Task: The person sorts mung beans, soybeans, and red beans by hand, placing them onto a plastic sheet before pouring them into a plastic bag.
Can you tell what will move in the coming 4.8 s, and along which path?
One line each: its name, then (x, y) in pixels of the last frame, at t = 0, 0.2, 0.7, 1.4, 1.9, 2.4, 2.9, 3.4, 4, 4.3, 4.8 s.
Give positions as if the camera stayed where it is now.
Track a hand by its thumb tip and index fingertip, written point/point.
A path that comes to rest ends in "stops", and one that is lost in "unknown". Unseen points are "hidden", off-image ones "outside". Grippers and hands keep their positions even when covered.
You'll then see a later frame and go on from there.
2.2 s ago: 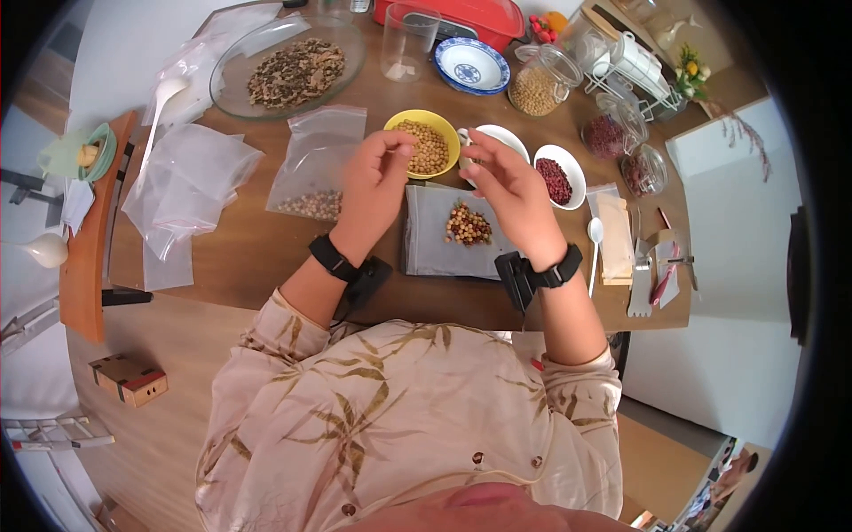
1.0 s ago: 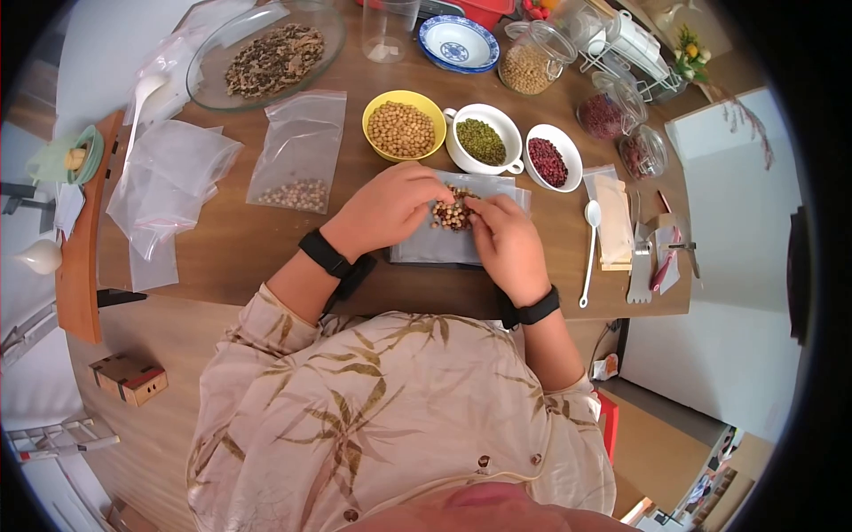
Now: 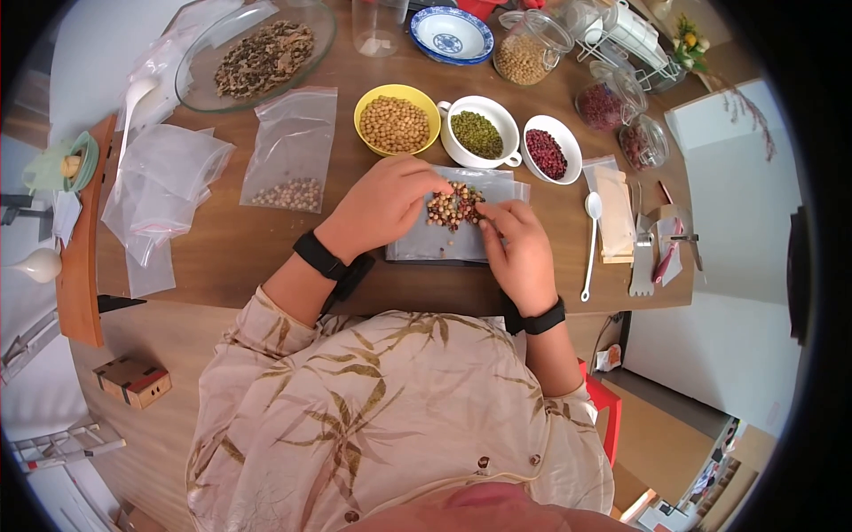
few picked soybeans: hidden hidden hidden hidden (503, 235) (514, 232) (524, 229) (534, 225) (520, 220) (459, 133) hidden
right hand: (489, 224)/(483, 210) (481, 238)/(479, 224) (451, 238)/(454, 229) (464, 241)/(459, 232) (495, 226)/(494, 215) (472, 226)/(472, 221) (481, 229)/(482, 217) (537, 211)/(529, 206) (520, 201)/(507, 199) (482, 99)/(447, 97) (472, 203)/(467, 190)

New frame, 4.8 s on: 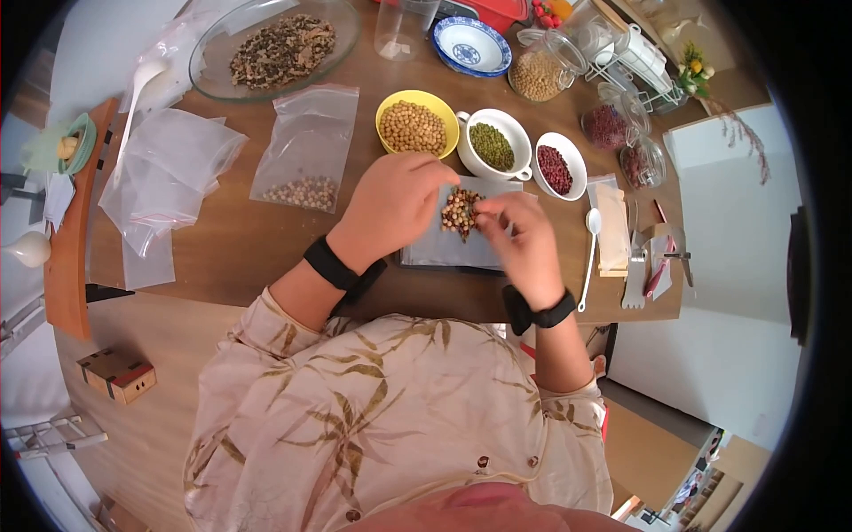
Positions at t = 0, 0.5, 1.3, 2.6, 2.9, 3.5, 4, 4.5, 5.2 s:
left hand: (436, 190)/(453, 183) (443, 195)/(453, 192) (443, 203)/(453, 198) (438, 208)/(454, 202) stops
right hand: (488, 214)/(484, 201) (471, 236)/(474, 226) (450, 236)/(449, 225) (452, 226)/(454, 216) (492, 212)/(491, 212) (508, 209)/(494, 208) (465, 219)/(466, 210) (540, 209)/(524, 201) (497, 233)/(492, 216)

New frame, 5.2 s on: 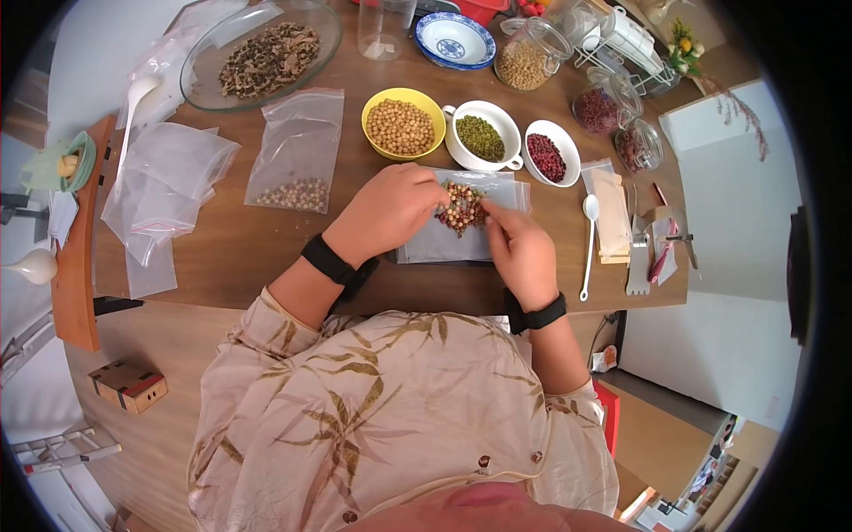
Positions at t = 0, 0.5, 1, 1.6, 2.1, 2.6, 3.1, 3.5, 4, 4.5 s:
left hand: (432, 206)/(442, 202) (429, 195)/(443, 190) (433, 197)/(442, 192) (432, 204)/(447, 198) (433, 205)/(449, 199) (437, 207)/(455, 202) (448, 220)/(475, 204) (381, 132)/(397, 117) (439, 198)/(449, 192) (438, 209)/(449, 203)
right hand: (489, 223)/(483, 206) (477, 215)/(470, 200) (477, 223)/(477, 213) (477, 224)/(477, 214) (473, 221)/(475, 213) (523, 204)/(504, 211) (491, 173)/(451, 177) (487, 79)/(433, 79) (467, 233)/(466, 222) (448, 229)/(452, 222)

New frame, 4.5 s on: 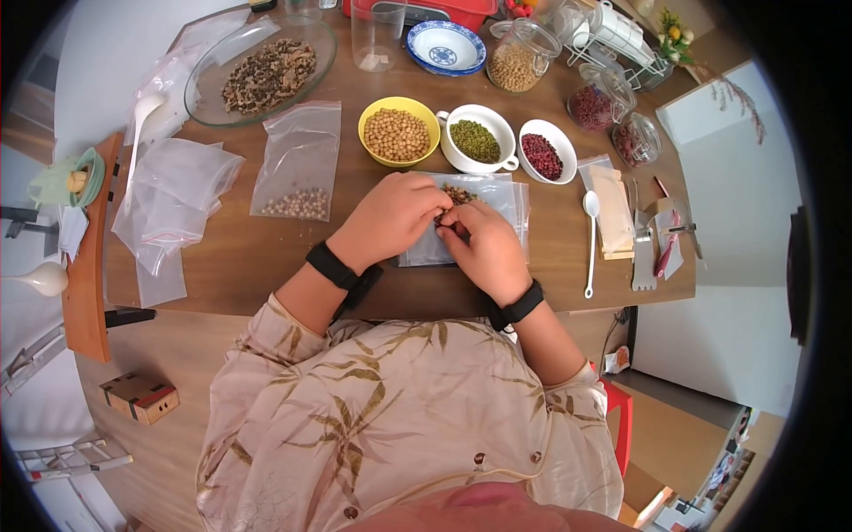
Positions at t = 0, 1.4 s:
right hand: (447, 230)/(449, 223) (462, 221)/(461, 214)

